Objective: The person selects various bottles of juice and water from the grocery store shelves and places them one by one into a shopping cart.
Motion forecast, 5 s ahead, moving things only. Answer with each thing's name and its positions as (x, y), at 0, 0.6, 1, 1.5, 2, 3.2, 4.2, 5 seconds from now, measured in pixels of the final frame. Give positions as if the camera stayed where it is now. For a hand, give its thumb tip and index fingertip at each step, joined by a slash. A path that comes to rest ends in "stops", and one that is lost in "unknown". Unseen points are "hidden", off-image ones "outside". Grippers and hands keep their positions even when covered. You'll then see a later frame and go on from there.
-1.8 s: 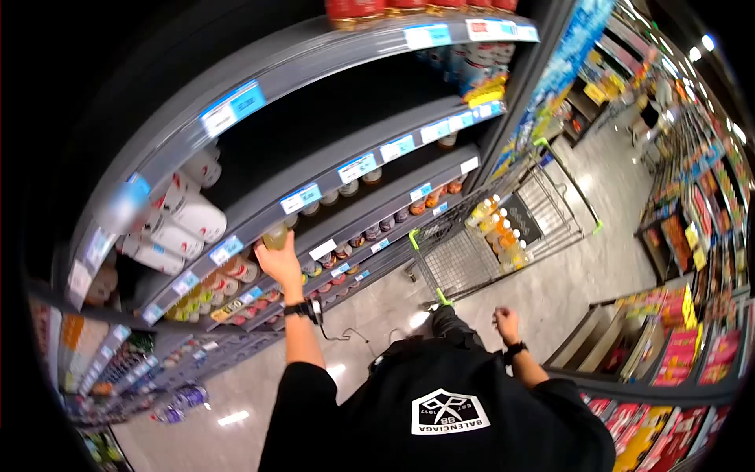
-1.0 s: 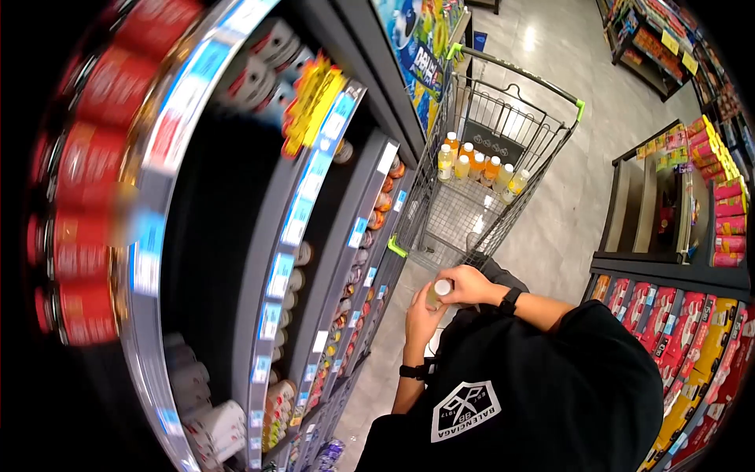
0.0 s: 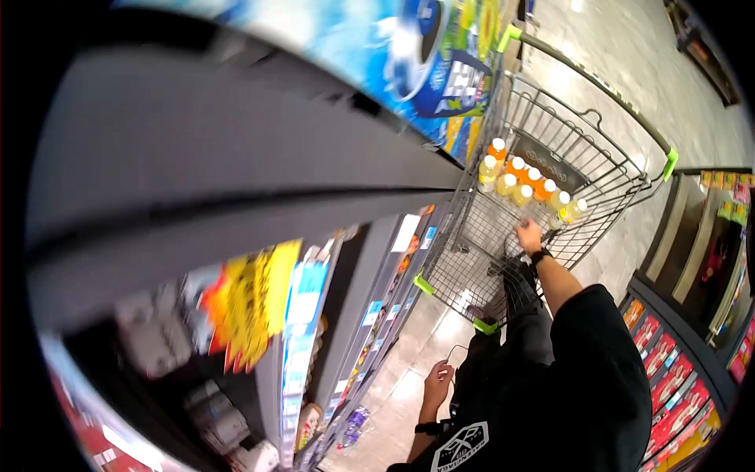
peach drink bottle: (306, 430) (306, 430) (302, 431) (365, 429) (473, 362) (540, 208) stops
peach drink bottle: (308, 418) (308, 418) (308, 418) (308, 418) hidden hidden (300, 435) (489, 338)
left hand: (452, 366)/(447, 358) (355, 411)/(345, 410) (298, 431)/(293, 434) (376, 433)/(353, 431) (447, 389)/(440, 371) (431, 384)/(430, 378) (295, 439)/(291, 437) (425, 410)/(416, 398)
right hand: (516, 222)/(520, 216) (512, 340)/(513, 333) (502, 359)/(504, 352) (414, 432)/(410, 421) (470, 369)/(472, 355) (506, 281)/(507, 278) (469, 392)/(470, 379) (476, 345)/(491, 328)

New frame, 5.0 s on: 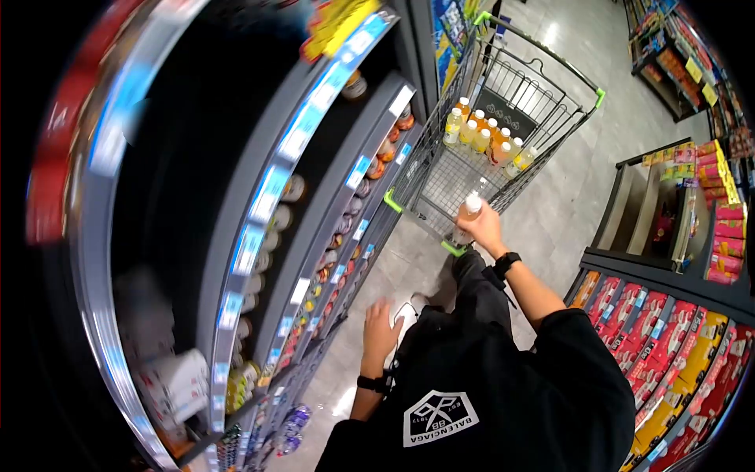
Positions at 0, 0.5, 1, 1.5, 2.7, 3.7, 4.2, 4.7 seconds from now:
peach drink bottle: (468, 215) (505, 174) (511, 161) stops
bright yellow drink bottle: (246, 375) (246, 375) (246, 375) (246, 375) (392, 292) hidden hidden hidden
bright yellow drink bottle: (242, 388) (242, 388) (242, 388) (242, 388) hidden hidden hidden (233, 400)
left hand: (402, 315)/(391, 299) (426, 297)/(417, 294) (416, 296)/(408, 292) (296, 356)/(283, 353) (396, 302)/(382, 286) (424, 288)/(415, 284) (333, 321)/(324, 315) (228, 402)/(224, 409)
right hand: (458, 218)/(470, 203) (498, 161)/(506, 164) (488, 173)/(487, 173) (436, 263)/(436, 258) (393, 306)/(389, 277) (449, 176)/(450, 179) (445, 264)/(445, 252) (437, 299)/(437, 292)

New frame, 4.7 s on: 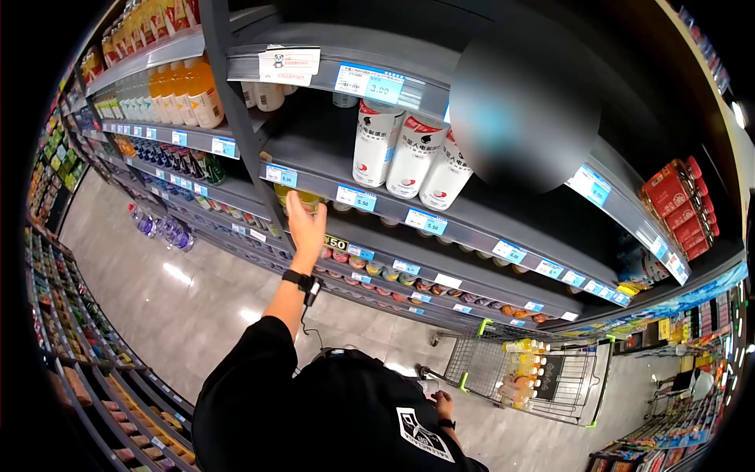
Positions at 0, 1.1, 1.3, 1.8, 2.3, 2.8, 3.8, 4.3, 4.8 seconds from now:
bright yellow drink bottle: (308, 199) (466, 353) (483, 359) (490, 356) stops
bright yellow drink bottle: (284, 195) hidden hidden hidden hidden (289, 197) (344, 243) (459, 354) (508, 377)
left hand: (324, 200)/(305, 189) (481, 365)/(480, 355) (467, 380)/(463, 366) (462, 373)/(458, 364) (389, 294)/(388, 287) (306, 203)/(281, 190) (368, 251)/(355, 229) (475, 359)/(481, 342) (433, 379)/(428, 369)
right hand: (438, 389)/(438, 386) (512, 357)/(513, 357) (523, 356)/(524, 361) (496, 369)/(493, 370) (460, 380)/(457, 379) (439, 396)/(438, 395) (451, 368)/(459, 359) (461, 362)/(477, 350) (518, 369)/(520, 377)

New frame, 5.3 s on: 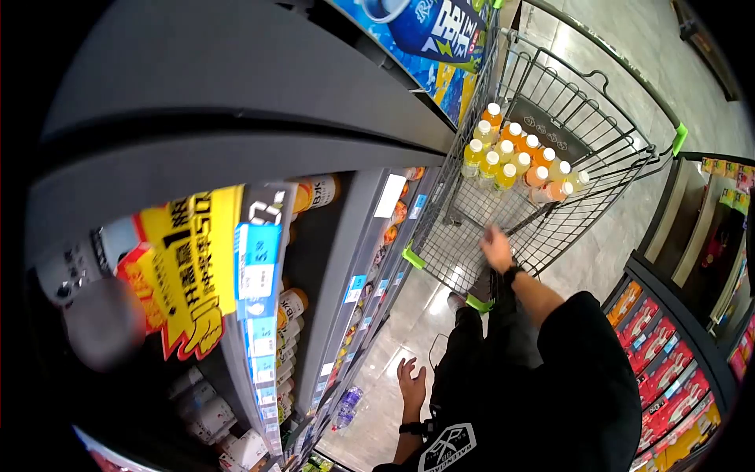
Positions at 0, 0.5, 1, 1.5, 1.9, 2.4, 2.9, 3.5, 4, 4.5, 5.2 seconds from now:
shopping cart with green corners: (531, 165) (525, 180) (495, 233) (453, 333) (387, 386) stops
purple-label drink bottle: hidden hidden hidden hidden (284, 445) (284, 445) (282, 448) (350, 461) (394, 400) (404, 378) (401, 378)
left hand: (425, 366)/(415, 356) (397, 375)/(391, 365) (374, 399)/(370, 392) (389, 431)/(387, 425) (373, 438)/(370, 434) (294, 457)/(286, 457) (278, 454)/(277, 450) (345, 471)/(338, 469) (366, 451)/(362, 444) (366, 454)/(364, 449) (279, 459)/(274, 457)
right hand: (479, 240)/(486, 226) (461, 317)/(466, 290) (453, 347)/(460, 318) (445, 385)/(447, 371) (458, 412)/(462, 404) (443, 432)/(446, 426) (425, 446)/(430, 440) (347, 466)/(339, 461) (381, 406)/(390, 398) (403, 388)/(404, 386) (391, 434)/(392, 428)

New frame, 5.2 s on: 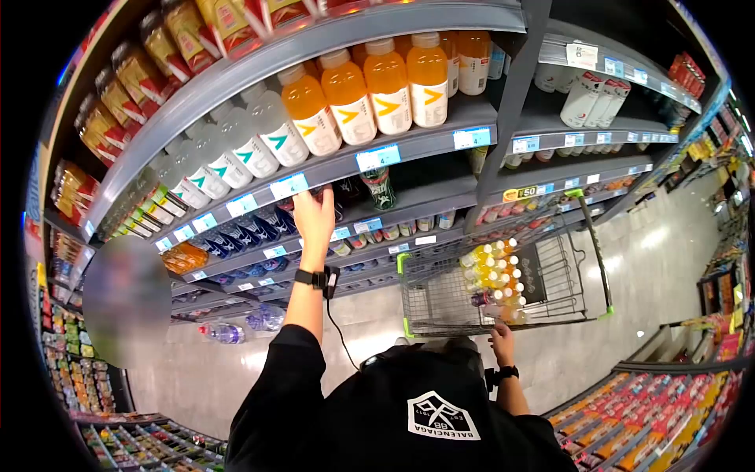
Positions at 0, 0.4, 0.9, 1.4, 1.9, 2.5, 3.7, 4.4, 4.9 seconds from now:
purple-label drink bottle: (316, 198) (331, 206) (427, 321) (484, 309) stops
purple-label drink bottle: (288, 208) (288, 208) (288, 208) (288, 208) (288, 208) (288, 208) (329, 290) (455, 297) (463, 261)
left hand: (329, 183)/(309, 174) (341, 205)/(327, 192) (430, 330)/(431, 309) (417, 340)/(412, 328) (397, 358)/(388, 352) (352, 289)/(348, 276) (329, 299)/(320, 280) (356, 329)/(357, 316) (351, 341)/(345, 338)
right hand: (491, 327)/(494, 322) (483, 335)/(488, 330) (423, 329)/(436, 304) (479, 302)/(493, 296) (493, 304)/(489, 308) (476, 309)/(477, 306) (328, 301)/(341, 273) (450, 289)/(469, 286) (464, 254)/(478, 256)

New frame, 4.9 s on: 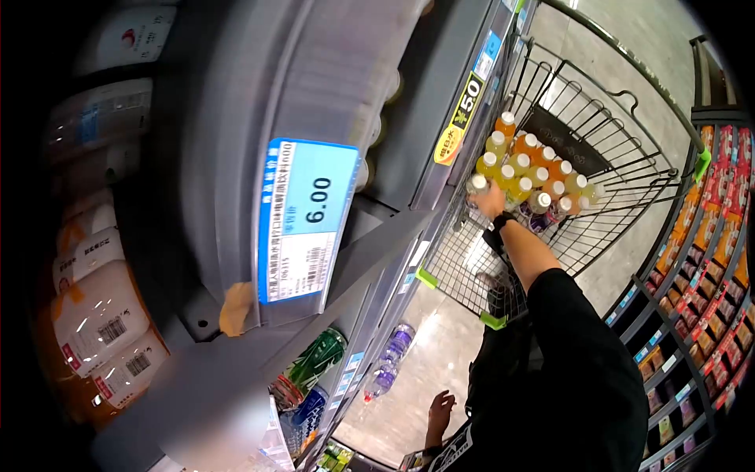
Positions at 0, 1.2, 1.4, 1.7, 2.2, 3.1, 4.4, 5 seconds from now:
blue-label drink bottle: hidden (302, 425) (300, 424) (336, 447) (473, 334) (500, 201) stops
blue-label drink bottle: (308, 396) (308, 396) (308, 396) (308, 396) hidden hidden (311, 394) (412, 380)
left hand: (453, 394)/(447, 388) (288, 446)/(283, 439) (291, 446)/(285, 439) outside (453, 406)/(441, 385) (448, 374)/(440, 360) (290, 451)/(282, 444) (410, 458)/(389, 455)
right hand: (470, 193)/(487, 173) (514, 346)/(516, 331) (503, 353)/(505, 336) (436, 434)/(425, 419) (470, 362)/(473, 337) (503, 234)/(508, 225) (500, 353)/(502, 340) (407, 449)/(388, 437)

